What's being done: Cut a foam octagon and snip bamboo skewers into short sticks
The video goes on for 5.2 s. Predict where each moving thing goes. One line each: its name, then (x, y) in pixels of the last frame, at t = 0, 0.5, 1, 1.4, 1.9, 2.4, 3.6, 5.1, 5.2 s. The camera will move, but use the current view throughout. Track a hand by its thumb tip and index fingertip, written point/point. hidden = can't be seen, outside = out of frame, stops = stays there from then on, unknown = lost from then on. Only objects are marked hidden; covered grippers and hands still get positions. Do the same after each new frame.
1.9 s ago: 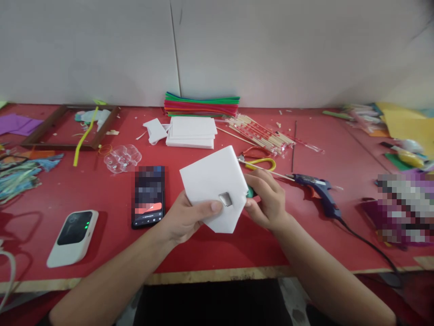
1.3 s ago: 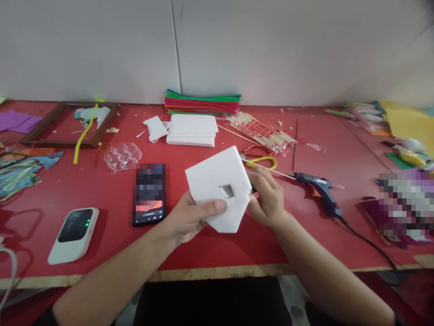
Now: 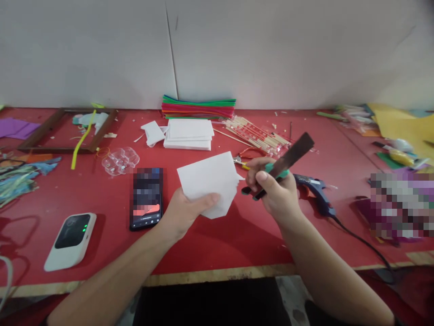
white foam board with clipped corners: (209, 183) (214, 190) (217, 195) (215, 197) (216, 199) (219, 203) (206, 185) (204, 213) (205, 214)
green and black utility knife: (277, 168) (262, 176) (266, 177) (264, 177) (259, 178) (257, 183) (240, 173) (156, 119) (154, 119)
narrow white foam strip: hidden hidden (241, 189) (242, 188) (239, 188) (239, 195) (229, 177) (148, 129) (145, 130)
left hand: (220, 195)/(215, 181) (224, 204)/(221, 187) (226, 210)/(224, 188) (226, 213)/(227, 189) (227, 209)/(231, 196) (214, 192)/(222, 195) (201, 181)/(200, 180) (193, 203)/(202, 202) (194, 203)/(201, 202)
right hand: (255, 173)/(248, 167) (233, 190)/(235, 188) (236, 194)/(241, 194) (237, 194)/(239, 194) (239, 193)/(234, 188) (238, 198)/(233, 194) (235, 182)/(237, 178) (153, 126)/(155, 121) (154, 129)/(156, 124)

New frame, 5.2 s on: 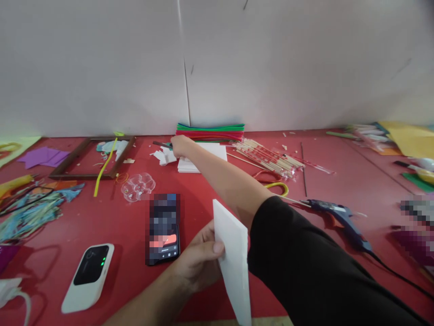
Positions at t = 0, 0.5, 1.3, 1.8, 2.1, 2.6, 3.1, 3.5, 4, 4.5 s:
white foam board with clipped corners: (232, 258) (232, 256) (225, 231) (221, 214) (230, 218) (225, 200) (211, 195) (216, 200) (216, 200) (221, 205)
green and black utility knife: (169, 146) (162, 158) (180, 143) (271, 205) (271, 219) (269, 223) (265, 219) (261, 220) (256, 221) (252, 222)
left hand: (221, 245)/(225, 242) (220, 245)/(225, 240) (219, 223)/(219, 221) (227, 223)/(219, 209) (232, 220)/(225, 210) (233, 215)/(224, 203) (215, 206)/(210, 206) (223, 212)/(215, 203) (222, 212)/(215, 208) (227, 217)/(223, 212)
right hand: (169, 154)/(170, 149) (162, 168)/(167, 162) (177, 154)/(177, 149) (264, 213)/(259, 194) (265, 223)/(264, 216) (267, 229)/(266, 216) (263, 225)/(261, 214) (260, 225)/(255, 213) (257, 226)/(251, 216) (255, 230)/(247, 222)

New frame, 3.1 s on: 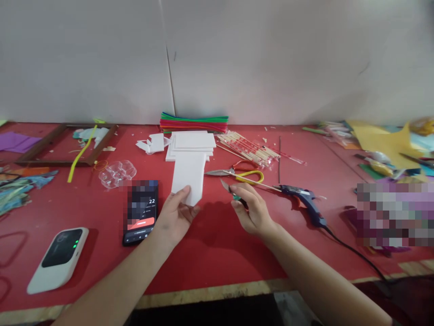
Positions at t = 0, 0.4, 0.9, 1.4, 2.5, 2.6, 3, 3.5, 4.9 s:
white foam board with clipped corners: (189, 177) (194, 181) (193, 181) (196, 185) (196, 185) (196, 186) (197, 186) stops
green and black utility knife: (235, 196) (228, 196) (225, 197) (219, 197) (218, 199) (218, 199) (216, 200) stops
left hand: (192, 187)/(188, 188) (198, 192)/(193, 185) (197, 191)/(192, 190) (200, 194)/(199, 192) (201, 194)/(198, 195) (200, 196)/(199, 197) (202, 197)/(196, 199) (201, 197)/(195, 201) (206, 201)/(199, 202)
right hand: (235, 202)/(230, 190) (232, 203)/(226, 190) (230, 205)/(222, 193) (228, 208)/(218, 198) (226, 210)/(216, 202) (226, 211)/(217, 203) stops

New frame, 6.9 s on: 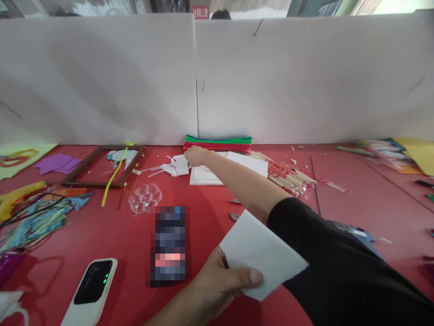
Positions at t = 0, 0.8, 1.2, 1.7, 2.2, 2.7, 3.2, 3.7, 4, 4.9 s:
white foam board with clipped corners: (261, 254) (256, 251) (220, 220) (219, 218) (221, 219) (224, 223) (223, 222) (230, 226) (233, 228) (235, 230)
green and black utility knife: (235, 216) (235, 216) (235, 216) (274, 232) (269, 253) (268, 250) (267, 250) (269, 255) (269, 256) (276, 258)
translucent glue sticks: (157, 169) (222, 150) (224, 158) stops
left hand: (264, 281)/(264, 247) (262, 272)/(259, 256) (231, 229)/(221, 225) (229, 230)/(222, 222) (230, 229)/(223, 225) (232, 232)/(226, 233) (231, 231)/(225, 230) (236, 237)/(230, 233) (242, 242)/(234, 238) (240, 243)/(234, 237)
right hand: (187, 166)/(186, 160) (239, 154)/(239, 148) (253, 180)/(254, 181) (261, 225)/(259, 220) (264, 250)/(257, 245) (263, 249)/(255, 244) (263, 249)/(254, 242) (264, 253)/(256, 247) (265, 254)/(257, 248) (272, 250)/(264, 248)

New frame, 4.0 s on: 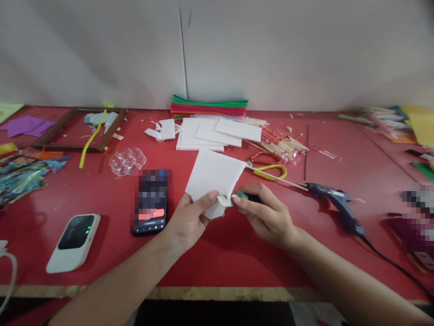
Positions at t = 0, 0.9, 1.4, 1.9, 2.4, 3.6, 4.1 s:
white foam board with clipped corners: (214, 182) (214, 182) (215, 182) (221, 186) stops
left hand: (220, 193)/(214, 192) (217, 192)/(213, 190) (217, 192)/(214, 193) (223, 198)/(221, 191) (223, 202)/(222, 198) (220, 198)/(218, 195) (219, 196)/(217, 195)
right hand: (245, 208)/(235, 199) (252, 204)/(241, 198) (254, 204)/(243, 202) (251, 208)/(240, 206) (250, 208)/(239, 205) (255, 200)/(246, 196) (254, 200)/(245, 195)

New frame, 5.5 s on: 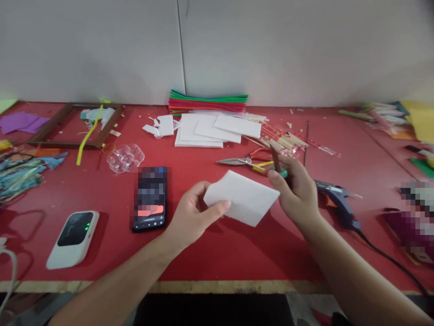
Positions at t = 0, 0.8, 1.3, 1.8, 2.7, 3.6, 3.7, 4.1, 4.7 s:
white foam board with clipped corners: (242, 197) (237, 186) (211, 188) (240, 206) (214, 184) (208, 179) (207, 177) (223, 192) (225, 188)
green and black utility knife: (281, 169) (284, 204) (277, 199) (286, 189) (259, 199) (239, 204) (238, 205) (277, 210) (278, 200)
left hand: (229, 201)/(224, 191) (206, 184)/(208, 180) (220, 194)/(216, 188) (221, 208)/(231, 183) (209, 184)/(203, 178) (205, 192)/(208, 195) (206, 191)/(206, 198) (224, 207)/(222, 208) (235, 202)/(228, 186)
right hand: (268, 173)/(269, 159) (260, 199)/(255, 194) (258, 193)/(259, 178) (259, 192)/(259, 195) (253, 207)/(252, 183) (243, 216)/(228, 206) (242, 217)/(226, 208) (251, 215)/(256, 198) (255, 210)/(259, 195)

